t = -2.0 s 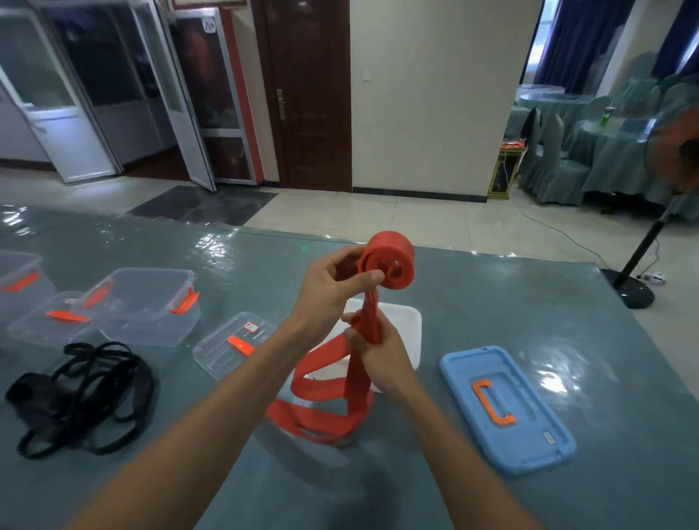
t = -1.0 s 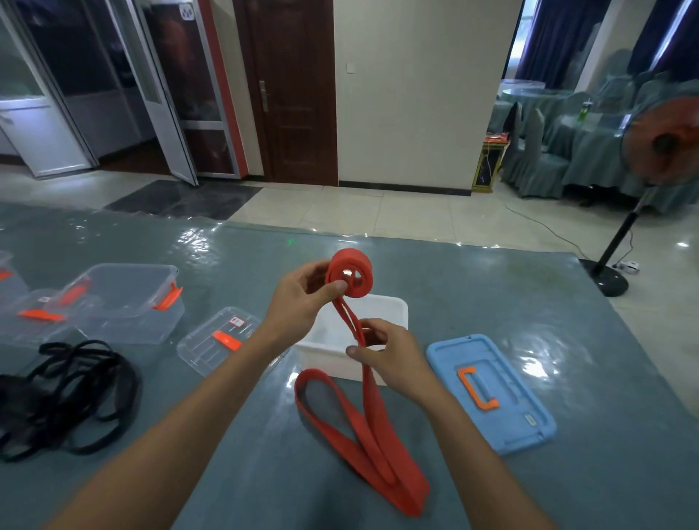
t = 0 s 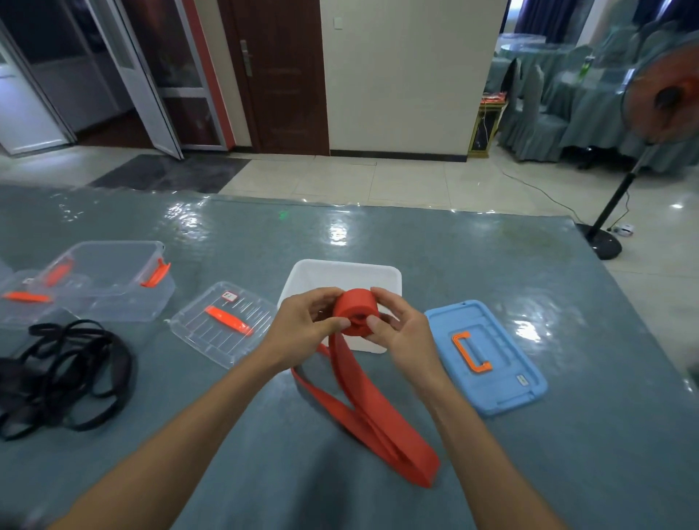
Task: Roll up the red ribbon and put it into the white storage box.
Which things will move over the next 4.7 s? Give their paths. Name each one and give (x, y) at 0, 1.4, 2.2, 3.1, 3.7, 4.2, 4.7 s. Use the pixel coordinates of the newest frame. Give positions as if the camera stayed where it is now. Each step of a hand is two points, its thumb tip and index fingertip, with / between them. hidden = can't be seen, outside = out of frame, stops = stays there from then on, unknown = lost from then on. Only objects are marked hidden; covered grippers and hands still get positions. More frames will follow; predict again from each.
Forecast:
red ribbon: (354, 313) (354, 319) (353, 327) (357, 313) (355, 314) (353, 320) (352, 326)
right hand: (368, 320)/(370, 290) (360, 324)/(363, 293) (362, 327)/(357, 294) (369, 317)/(373, 287) (365, 325)/(368, 298) (372, 324)/(375, 297) (365, 332)/(369, 303)

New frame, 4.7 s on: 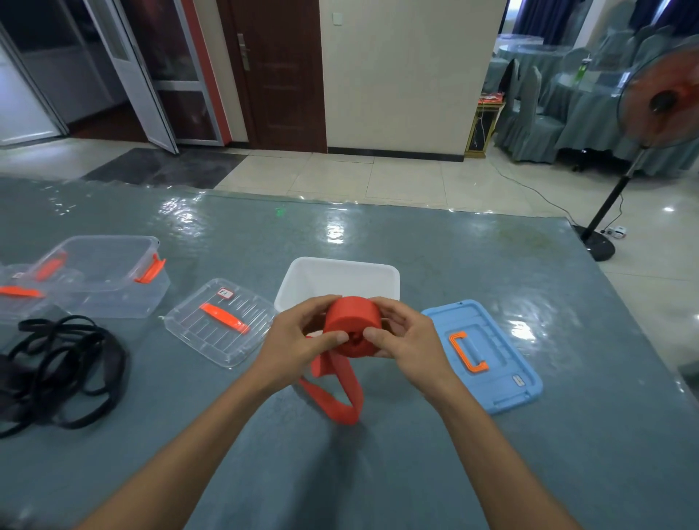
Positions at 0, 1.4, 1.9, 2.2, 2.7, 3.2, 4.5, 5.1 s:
left hand: (347, 335)/(343, 297) (342, 329)/(342, 297) (342, 327)/(341, 295) (340, 333)/(338, 304) (339, 319)/(341, 289) (347, 316)/(347, 289) (345, 316)/(343, 290) (335, 313)/(334, 284)
right hand: (364, 332)/(368, 302) (360, 330)/(362, 301) (358, 324)/(364, 292) (354, 334)/(360, 303) (365, 318)/(363, 298) (369, 318)/(375, 288) (379, 313)/(376, 285) (371, 315)/(368, 292)

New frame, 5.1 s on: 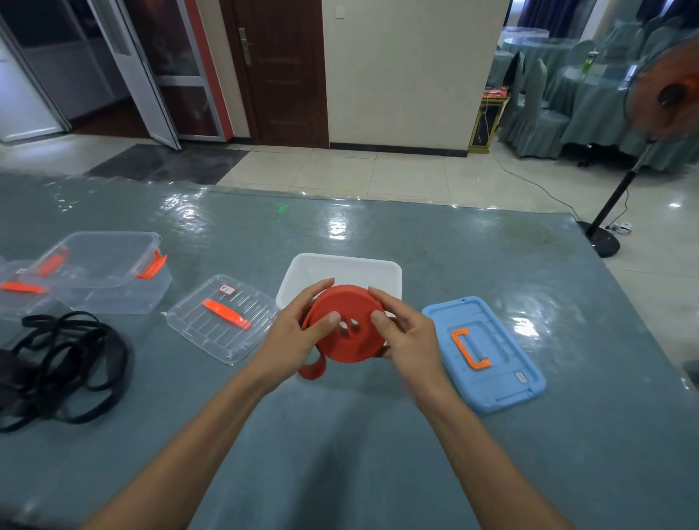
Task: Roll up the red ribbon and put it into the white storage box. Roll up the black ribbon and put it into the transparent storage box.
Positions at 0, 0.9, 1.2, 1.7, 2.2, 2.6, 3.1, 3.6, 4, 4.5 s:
red ribbon: (347, 323) (330, 333) (330, 318) (339, 284) (332, 306) stops
black ribbon: (61, 367) (61, 367) (61, 367) (61, 367) (61, 367) (61, 367) (61, 367) (61, 367) (65, 370) (30, 358)
left hand: (337, 310)/(335, 280) (320, 312)/(327, 298) (329, 296)/(336, 286) (319, 277)/(328, 278) (317, 304)/(321, 302) (323, 288)/(322, 295) (266, 330)/(271, 321) (81, 436)/(95, 418) (17, 447)/(39, 426) (31, 365)/(41, 333)
right hand: (373, 311)/(370, 288) (322, 363)/(349, 304) (320, 344)/(345, 282) (327, 299)/(349, 271) (328, 321)/(343, 291) (336, 305)/(343, 282) (282, 320)/(280, 308) (117, 424)/(125, 407) (94, 427)/(96, 411) (59, 359)/(63, 346)

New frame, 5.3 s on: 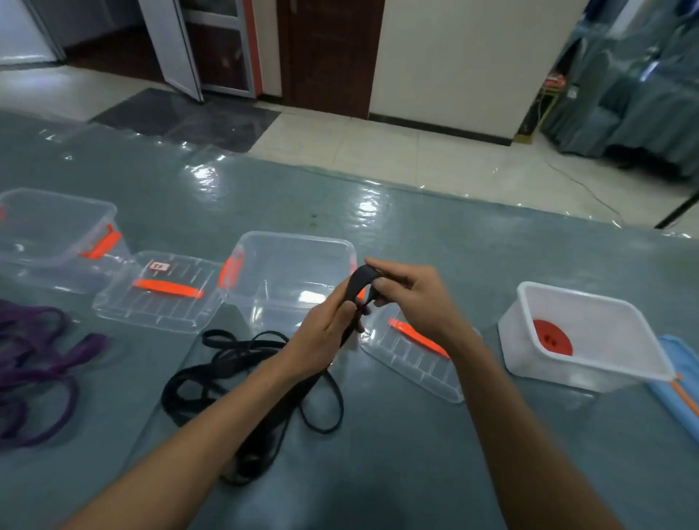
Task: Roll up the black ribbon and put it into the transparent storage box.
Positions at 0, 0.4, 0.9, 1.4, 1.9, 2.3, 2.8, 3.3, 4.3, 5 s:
black ribbon: (278, 402) (288, 390) (290, 384) (286, 398) (282, 401) (286, 403) (280, 399) (281, 402) (275, 395) (264, 398)
left hand: (358, 299)/(368, 276) (325, 290)/(335, 282) (337, 306)/(350, 293) (319, 327)/(309, 336) (332, 313)/(338, 305) (322, 326)/(326, 322) (317, 320)/(326, 299) (308, 332)/(315, 321) (306, 335)/(321, 325) (302, 331)/(321, 308)
right hand: (379, 281)/(369, 260) (363, 285)/(352, 265) (345, 274)/(326, 252) (346, 317)/(337, 304) (334, 307)/(328, 312) (324, 329)/(328, 306) (326, 321)/(327, 300) (318, 343)/(313, 322) (309, 343)/(306, 314) (318, 336)/(312, 314)

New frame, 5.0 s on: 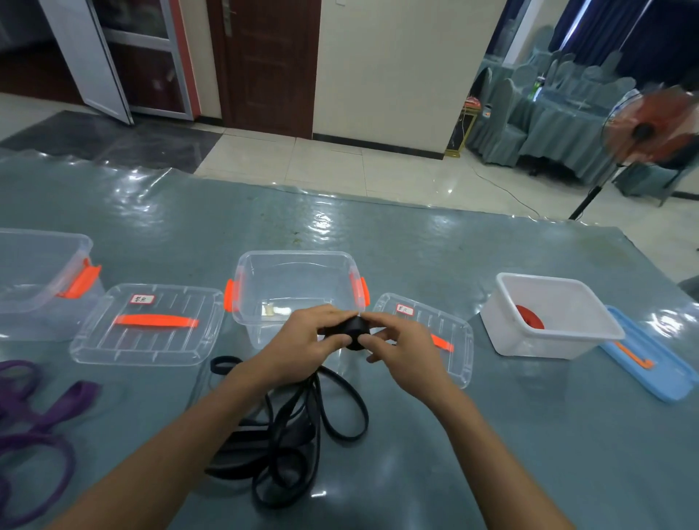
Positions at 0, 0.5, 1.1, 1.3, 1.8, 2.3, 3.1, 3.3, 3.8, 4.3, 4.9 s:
black ribbon: (293, 415) (306, 413) (310, 407) (303, 415) (302, 410) (306, 404) (304, 409) (302, 412) (293, 410) (296, 407) (302, 410)
left hand: (347, 336)/(363, 311) (347, 322)/(350, 296) (355, 330)/(357, 305) (348, 336)/(355, 312) (357, 332)/(357, 308) (355, 324)/(354, 305) (354, 333)/(352, 311) (346, 337)/(345, 317) (346, 330)/(345, 306) (350, 333)/(350, 310) (351, 329)/(356, 312)
right hand: (363, 338)/(356, 318) (364, 331)/(362, 315) (365, 334)/(359, 315) (356, 344)/(356, 320) (366, 332)/(362, 315) (370, 327)/(367, 305) (367, 337)/(364, 316) (355, 341)/(353, 317) (364, 331)/(360, 312) (365, 329)/(356, 306) (347, 350)/(349, 314)

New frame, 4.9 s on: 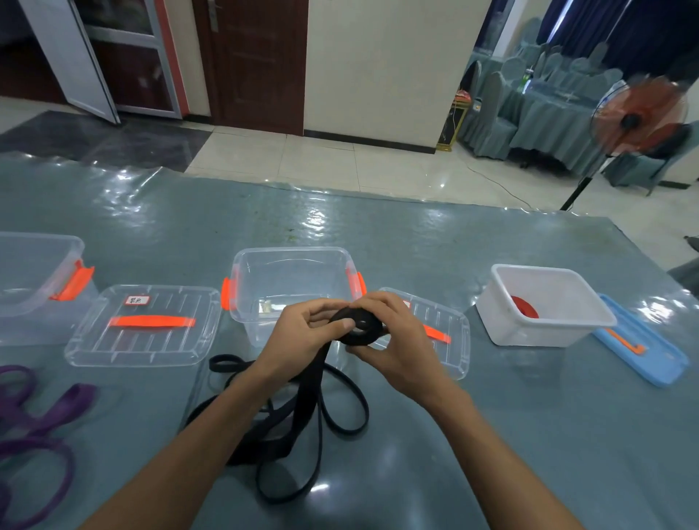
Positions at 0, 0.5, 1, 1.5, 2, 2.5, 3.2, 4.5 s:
black ribbon: (304, 404) (295, 408) (303, 402) (302, 396) (299, 378) (293, 374) (303, 370) (337, 347)
left hand: (351, 323)/(355, 306) (336, 343)/(340, 327) (344, 330)/(344, 307) (349, 324)/(351, 298) (358, 295)/(364, 274) (355, 303)/(361, 278) (354, 267)/(355, 245) (331, 234)/(328, 211)
right hand: (347, 344)/(348, 308) (346, 348)/(342, 317) (365, 335)/(365, 306) (365, 327)/(363, 298) (371, 291)/(365, 262) (370, 300)/(363, 269) (386, 280)/(385, 254) (324, 307)/(318, 297)

